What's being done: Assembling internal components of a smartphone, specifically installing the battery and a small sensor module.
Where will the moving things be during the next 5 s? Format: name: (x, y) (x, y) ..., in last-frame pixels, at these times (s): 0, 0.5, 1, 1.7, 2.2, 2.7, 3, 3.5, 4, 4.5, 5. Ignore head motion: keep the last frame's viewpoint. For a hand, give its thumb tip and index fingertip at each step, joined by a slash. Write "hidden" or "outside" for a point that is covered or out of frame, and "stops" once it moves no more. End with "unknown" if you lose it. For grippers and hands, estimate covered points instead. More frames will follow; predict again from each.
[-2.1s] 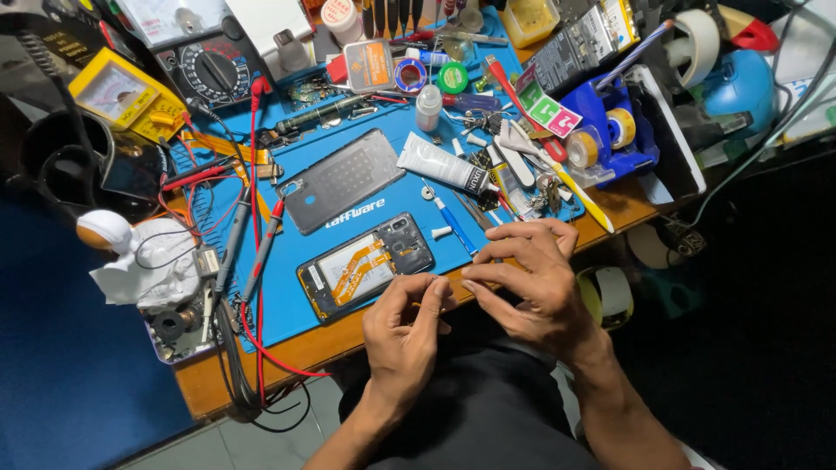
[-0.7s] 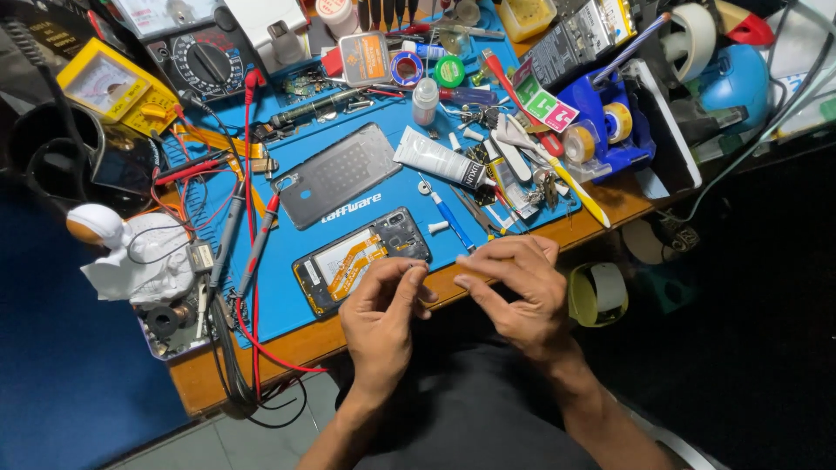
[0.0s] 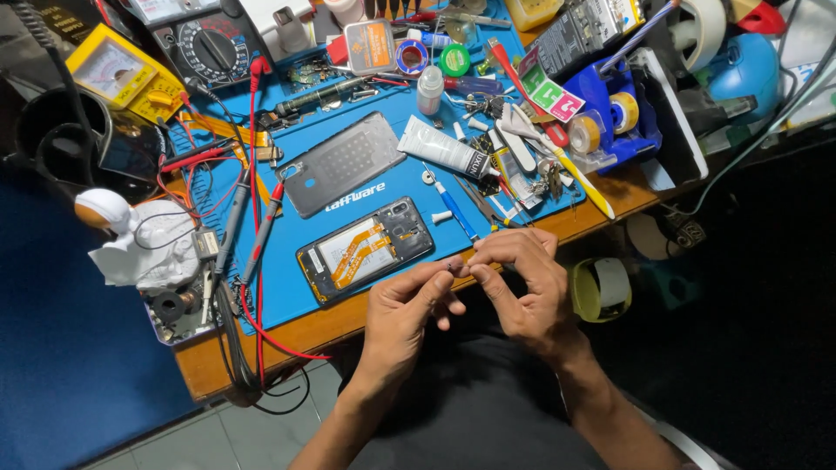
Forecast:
tiny metallic phone component: (458, 266) (460, 272) (460, 274) (443, 269) (448, 273) (450, 281) (441, 276) (464, 264) (437, 258) (452, 264) (459, 253)
left hand: (449, 274)/(456, 262) (450, 277)/(455, 263) (451, 277)/(456, 267) (433, 270)/(446, 265) (436, 274)/(454, 265) (438, 280)/(457, 272) (430, 281)/(447, 271) (454, 275)/(464, 260) (430, 267)/(441, 247) (442, 272)/(451, 254) (452, 262)/(462, 246)
right hand: (471, 266)/(469, 266) (473, 273)/(481, 286) (479, 262)/(489, 288) (471, 281)/(472, 278) (469, 281)/(468, 277) (463, 288)/(466, 290) (458, 292)/(463, 291) (471, 270)/(474, 270) (488, 276)/(481, 226) (462, 270)/(463, 262) (484, 268)/(477, 263)

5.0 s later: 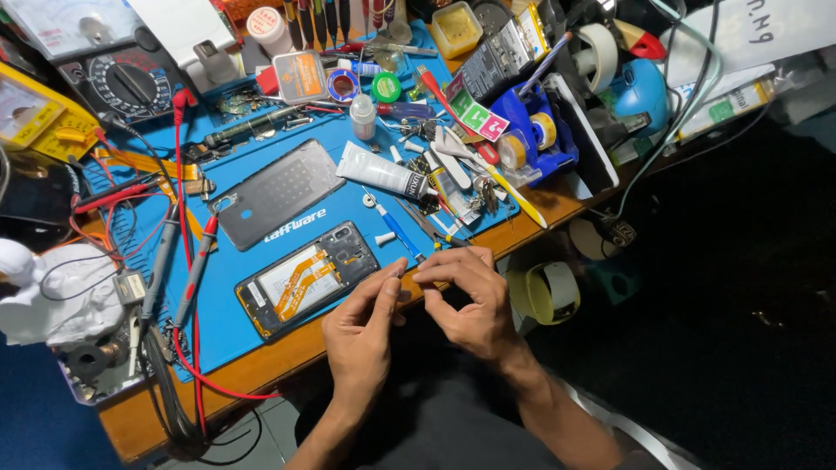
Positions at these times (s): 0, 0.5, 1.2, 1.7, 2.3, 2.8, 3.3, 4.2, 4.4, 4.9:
tiny metallic phone component: (401, 274) (384, 259) (366, 266) (365, 266) (355, 266) (359, 267) (362, 267) (387, 293) (391, 290) (417, 290)
left hand: (394, 283)/(404, 267) (384, 271)/(386, 256) (360, 277)/(366, 263) (360, 277)/(368, 264) (349, 277)/(357, 264) (353, 277)/(361, 264) (353, 278)/(360, 265) (376, 287)/(394, 312) (383, 290)/(397, 314) (400, 297)/(404, 313)
right hand: (426, 287)/(417, 282) (505, 223)/(500, 217) (504, 236)/(494, 221) (508, 225)/(498, 209) (493, 209)/(496, 196) (510, 210)/(491, 193) (506, 213)/(488, 191) (393, 295)/(383, 282) (396, 292)/(390, 285) (420, 276)/(425, 300)

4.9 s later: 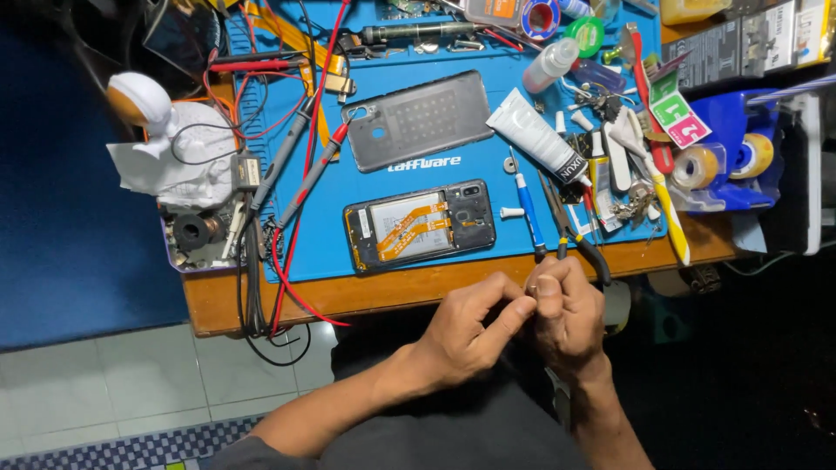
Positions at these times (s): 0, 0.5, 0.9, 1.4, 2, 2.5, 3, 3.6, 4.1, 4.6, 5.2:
tiny metallic phone component: (534, 287) (542, 259) (573, 271) (518, 275) (518, 278) (514, 276) (517, 223) (537, 178) (540, 176) (536, 182) (532, 187)
left hand: (528, 294)/(523, 311) (460, 249)/(511, 253) (506, 300)/(476, 334) (516, 283)/(519, 272) (509, 278)/(512, 285) (505, 277)/(508, 289) (504, 227)/(511, 241) (534, 181)/(540, 202) (536, 172)/(529, 204) (530, 174)/(530, 206) (520, 178)/(525, 210)
right hand: (549, 276)/(536, 299) (552, 265)/(552, 262) (578, 271)/(565, 309) (520, 279)/(529, 268) (519, 286)/(525, 268) (532, 274)/(518, 274) (539, 222)/(526, 209) (544, 180)/(554, 145) (548, 177)/(551, 152) (546, 182)/(550, 154) (548, 183)/(555, 159)

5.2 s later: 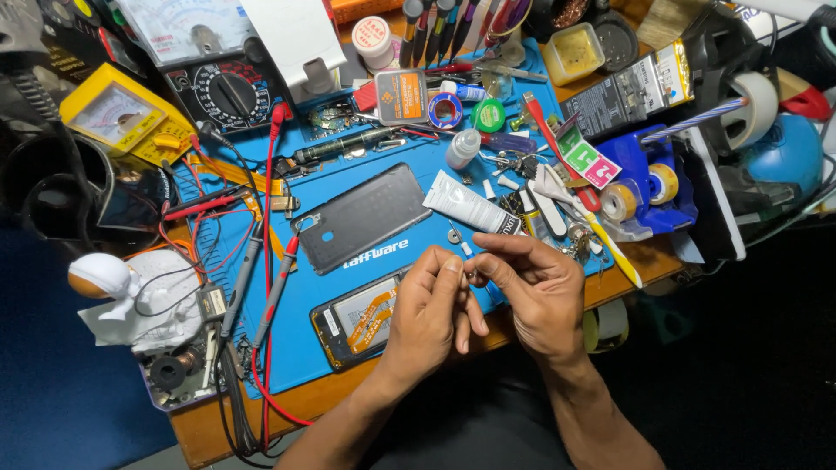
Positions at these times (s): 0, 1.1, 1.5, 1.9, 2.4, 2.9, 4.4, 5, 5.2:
tiny metallic phone component: (465, 265) (489, 268) (488, 273) (482, 270) (475, 269) (477, 270) (495, 278) (482, 269) (480, 270)
left hand: (453, 260)/(464, 287) (478, 276)/(484, 261) (478, 279)/(484, 268) (477, 276)/(482, 270) (474, 274)/(474, 276) (468, 264)/(473, 269) (483, 275)/(486, 280) (473, 271)/(477, 271) (471, 270)/(476, 272)
right hand: (478, 258)/(480, 234) (513, 252)/(510, 235) (496, 262)/(502, 240) (488, 269)/(502, 245) (481, 276)/(494, 245) (492, 262)/(497, 234) (512, 268)/(492, 245) (484, 275)/(482, 249) (483, 270)/(484, 258)

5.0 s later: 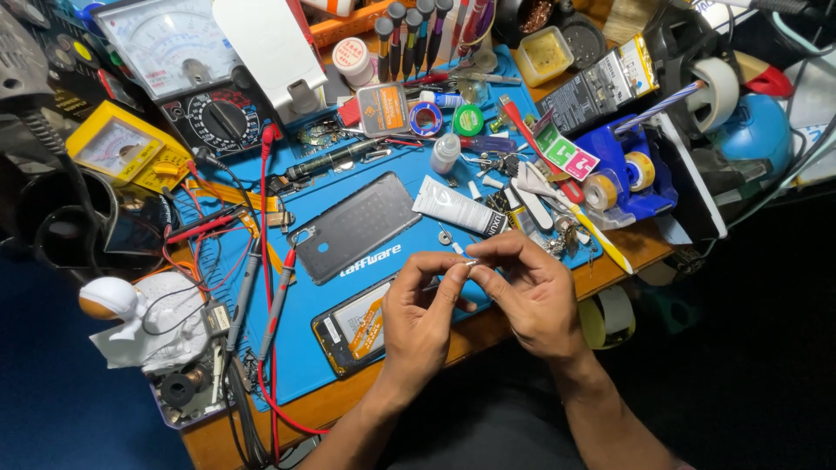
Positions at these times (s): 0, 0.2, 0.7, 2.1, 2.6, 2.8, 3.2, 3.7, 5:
tiny metallic phone component: (470, 264) (469, 265) (469, 263) (412, 293) (362, 320) (367, 310) (447, 327) (397, 314) (387, 316)
left hand: (461, 266)/(466, 266) (460, 265)/(465, 268) (461, 269)/(466, 269) (405, 295)/(382, 285) (358, 327)/(344, 320) (363, 320)/(361, 306) (456, 334)/(438, 325) (396, 324)/(389, 312) (392, 327)/(380, 322)
right hand: (472, 269)/(469, 245) (472, 265)/(472, 254) (476, 266)/(474, 271) (600, 260)/(585, 254) (492, 321)/(480, 311) (549, 299)/(537, 281) (572, 292)/(583, 274) (543, 305)/(543, 318) (484, 330)/(482, 325)

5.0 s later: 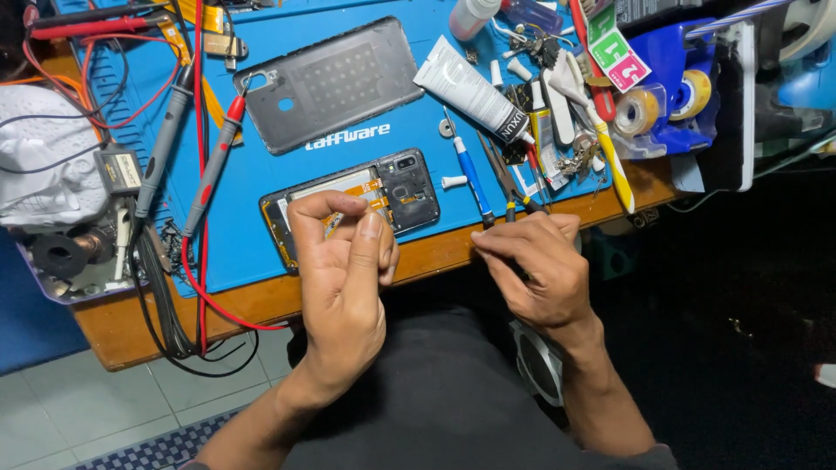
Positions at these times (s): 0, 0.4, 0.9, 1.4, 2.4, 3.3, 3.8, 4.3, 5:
tiny metallic phone component: (371, 210) (398, 213) (433, 219) (466, 226) (545, 227) (525, 231) (512, 249) hidden hidden
left hand: (376, 225)/(360, 216) (393, 223)/(388, 219) (406, 181)/(451, 176) (436, 208)/(465, 154) (497, 229)/(476, 261) (513, 254)/(526, 215) (506, 261)/(515, 244) (450, 232)/(455, 241) (477, 277)/(468, 257)
right hand: (474, 248)/(475, 242) (474, 244)/(485, 250) (511, 252)/(519, 233) (468, 233)/(478, 221) (549, 229)/(544, 219) (527, 245)/(531, 228) (515, 256)/(513, 243) (605, 159)/(618, 131) (597, 154)/(599, 132)

